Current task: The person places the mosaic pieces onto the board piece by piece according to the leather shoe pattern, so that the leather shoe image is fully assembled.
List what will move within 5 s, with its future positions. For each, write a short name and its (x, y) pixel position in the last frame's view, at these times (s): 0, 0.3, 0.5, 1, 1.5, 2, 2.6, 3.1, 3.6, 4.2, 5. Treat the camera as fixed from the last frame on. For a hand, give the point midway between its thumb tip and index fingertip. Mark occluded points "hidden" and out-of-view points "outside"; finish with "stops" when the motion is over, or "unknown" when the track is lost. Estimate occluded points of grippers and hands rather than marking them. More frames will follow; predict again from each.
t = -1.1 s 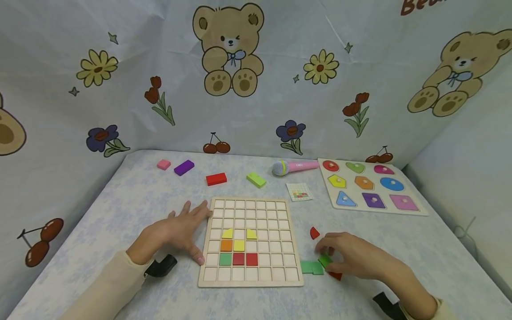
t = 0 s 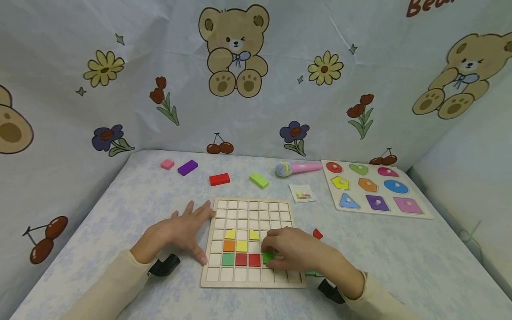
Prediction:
green square tile: (310, 273) (310, 273) (310, 273) (310, 273) (309, 265) (310, 262) (304, 256) (285, 258) (280, 260) stops
right hand: (268, 262) (267, 264) (271, 265) (297, 263) (306, 271) (308, 268) (302, 262) (284, 264) (281, 267) (285, 258) (310, 234)

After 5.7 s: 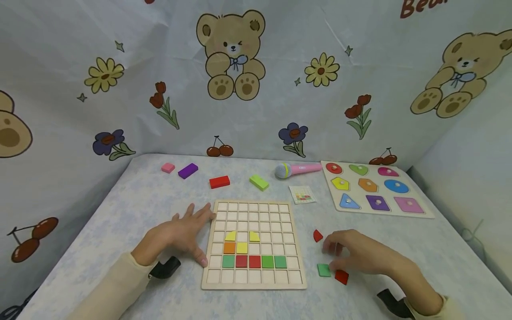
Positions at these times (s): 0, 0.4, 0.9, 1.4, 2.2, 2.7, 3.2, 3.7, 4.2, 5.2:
green square tile: (324, 269) (322, 268) (305, 255) (264, 244) (254, 248) stops
red square tile: (342, 276) (342, 276) (342, 276) (342, 276) (342, 276) (342, 276) (342, 276) (342, 276) (342, 271) (286, 246)
right hand: (329, 263) (327, 273) (311, 260) (272, 249) (262, 250) (282, 244) (308, 233) (327, 251) (343, 277) (287, 250)

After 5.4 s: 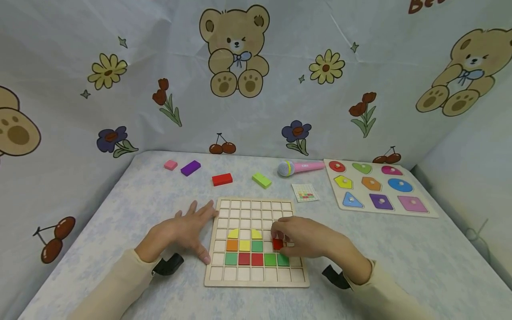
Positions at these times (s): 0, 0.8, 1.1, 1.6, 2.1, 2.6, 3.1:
red quarter-circle tile: hidden hidden hidden (320, 233) (322, 230) (314, 225) (297, 231)
right hand: (280, 248) (281, 251) (301, 240) (319, 236) (322, 235) (317, 227) (299, 233)

